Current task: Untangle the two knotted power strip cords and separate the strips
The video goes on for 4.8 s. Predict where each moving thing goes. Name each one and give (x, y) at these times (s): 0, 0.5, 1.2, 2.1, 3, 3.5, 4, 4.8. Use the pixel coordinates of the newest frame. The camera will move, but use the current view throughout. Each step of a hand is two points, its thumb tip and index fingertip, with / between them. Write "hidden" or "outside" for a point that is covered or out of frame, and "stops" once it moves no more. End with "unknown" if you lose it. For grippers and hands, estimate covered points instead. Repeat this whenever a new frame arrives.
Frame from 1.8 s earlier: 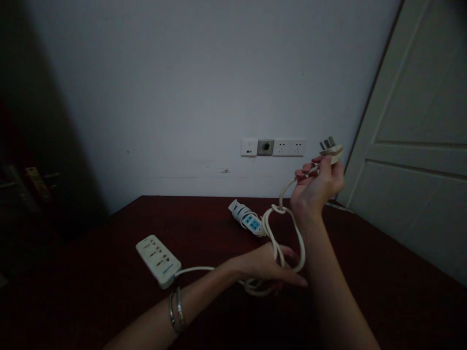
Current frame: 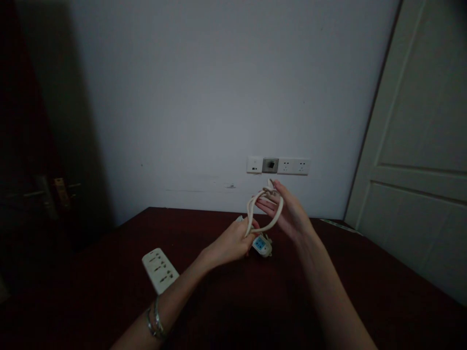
cream power strip with knotted cord and plug: (161, 270) (162, 269) (164, 273) (162, 272) (156, 266) (159, 283) (160, 288) (152, 298)
left hand: (259, 233)/(261, 235) (271, 243)/(267, 237) (276, 241)/(265, 263) (259, 222)/(254, 245) (227, 197)/(219, 216) (213, 203)/(217, 201) (237, 225)/(236, 230) (253, 260)/(252, 268)
right hand: (275, 182)/(270, 188) (253, 195)/(257, 192) (271, 192)/(275, 202) (288, 186)/(273, 195) (260, 203)/(257, 206) (264, 210)/(261, 214) (244, 278)/(240, 279) (259, 252)/(251, 249)

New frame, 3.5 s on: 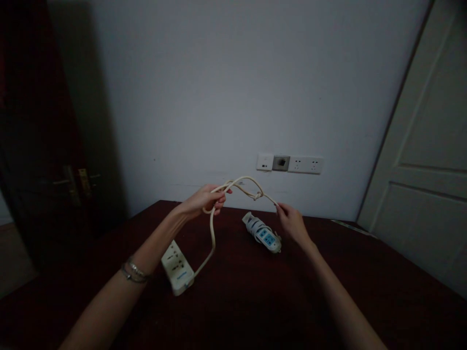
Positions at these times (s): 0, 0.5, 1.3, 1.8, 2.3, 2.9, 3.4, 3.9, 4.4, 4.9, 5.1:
cream power strip with knotted cord and plug: (177, 267) (178, 272) (174, 278) (176, 258) (179, 253) (182, 251) stops
left hand: (228, 195)/(231, 194) (250, 218)/(250, 223) (269, 251)/(268, 259) (268, 244)/(270, 237) (256, 225)/(253, 205) (247, 203)/(244, 194) (254, 219)/(253, 199) (249, 209)/(250, 194) (246, 217)/(251, 212) (247, 223)/(250, 226) (247, 223)/(249, 224)
right hand: (276, 205)/(272, 210) (256, 269)/(252, 270) (276, 242)/(267, 240) (274, 225)/(266, 226) (278, 195)/(266, 207) (266, 201)/(257, 198) (256, 204)/(259, 194) (251, 213)/(251, 195) (259, 210)/(255, 197) (259, 214)/(252, 207) (260, 213)/(253, 205)

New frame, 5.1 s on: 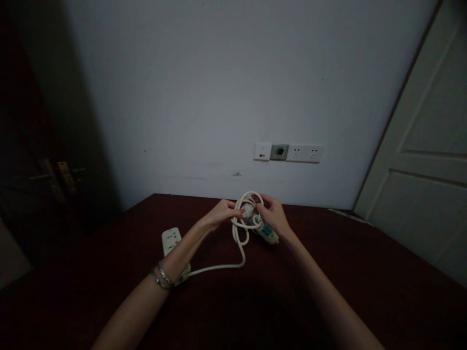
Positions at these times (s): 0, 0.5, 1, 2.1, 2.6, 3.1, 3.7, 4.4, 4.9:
left hand: (243, 217)/(245, 217) (241, 218)/(244, 215) (242, 218)/(245, 214) (243, 217)/(246, 210) (242, 225)/(247, 217) (241, 230)/(251, 222) (244, 211)/(245, 201) (253, 212)/(244, 197) (247, 205)/(247, 193)
right hand: (256, 205)/(249, 198) (252, 201)/(248, 196) (256, 200)/(256, 193) (255, 197)/(251, 200) (253, 202)/(252, 198) (251, 207)/(249, 201) (250, 210)/(248, 194) (251, 201)/(246, 198) (247, 204)/(245, 201)

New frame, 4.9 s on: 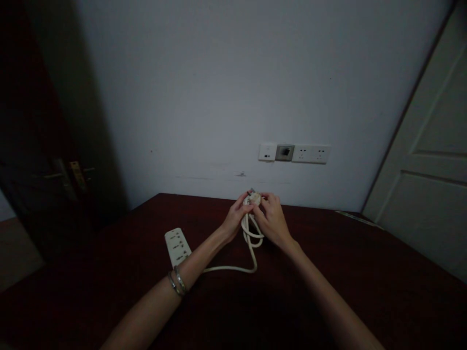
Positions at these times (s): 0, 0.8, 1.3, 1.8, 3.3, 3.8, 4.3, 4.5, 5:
cream power strip with knotted cord and plug: (179, 249) (179, 252) (182, 254) (185, 250) (177, 264) (186, 194) (242, 272) (258, 327) (225, 212)
left hand: (253, 205)/(253, 193) (265, 218)/(266, 215) (273, 224)/(280, 239) (261, 213)/(274, 221) (172, 260)/(189, 251) (187, 206)/(191, 191) (225, 268)/(240, 251) (226, 319)/(253, 291) (224, 232)/(226, 206)
right hand: (253, 204)/(250, 202) (265, 194)/(262, 203) (272, 198)/(268, 205) (268, 191)/(266, 195) (270, 185)/(267, 193) (277, 202)/(276, 206) (266, 199)/(266, 208) (296, 172)/(295, 178) (297, 235)/(294, 236)

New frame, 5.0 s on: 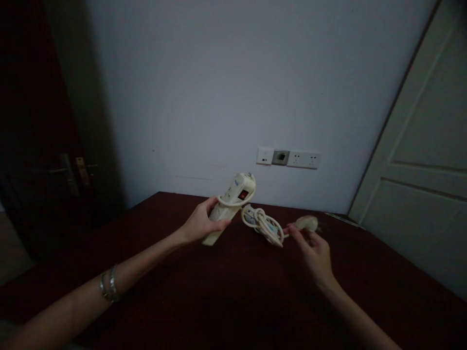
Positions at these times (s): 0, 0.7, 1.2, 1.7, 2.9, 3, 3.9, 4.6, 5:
cream power strip with knotted cord and plug: (229, 207) (244, 227) (238, 246) (234, 257) (226, 253) (226, 252) (220, 243) (227, 246) (222, 236)
left hand: (229, 223)/(230, 202) (244, 243)/(240, 219) (248, 252)/(241, 236) (234, 237)/(235, 240) (226, 229)/(227, 232) (223, 225)/(224, 230) (227, 224)/(230, 229) (235, 232)/(231, 231) (225, 223)/(222, 226)
right hand: (291, 227)/(288, 229) (277, 223)/(271, 231) (253, 237)/(254, 247) (251, 232)/(250, 235) (246, 232)/(245, 241) (246, 231)/(245, 239) (249, 219)/(247, 219) (253, 217)/(257, 225) (239, 236)/(243, 234)

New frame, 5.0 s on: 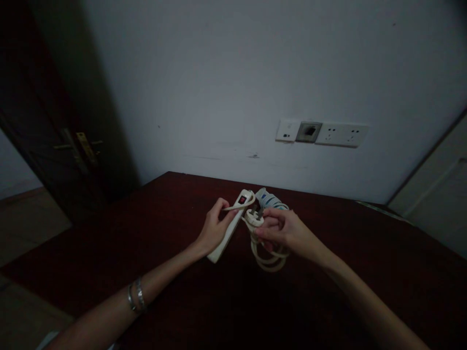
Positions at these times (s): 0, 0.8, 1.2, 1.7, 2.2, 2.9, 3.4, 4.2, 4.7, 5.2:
cream power strip with knotted cord and plug: (231, 227) (233, 232) (234, 237) (233, 234) (233, 233) (236, 237) (219, 229) (203, 213) stops
left hand: (235, 210)/(230, 213) (237, 214)/(239, 214) (241, 220)/(241, 217) (239, 218)/(237, 219) (243, 223)/(236, 218) (244, 245)/(242, 201) (230, 223)/(225, 202) (214, 205)/(208, 197) (213, 210)/(213, 203) (212, 209)/(209, 198)
right hand: (253, 231)/(258, 226) (255, 227)/(250, 230) (263, 212)/(260, 213) (257, 230)/(259, 234) (262, 220)/(260, 222) (330, 173)/(324, 182) (301, 180)/(299, 186) (245, 221)/(239, 217) (234, 231)/(232, 232) (239, 237)/(228, 238)

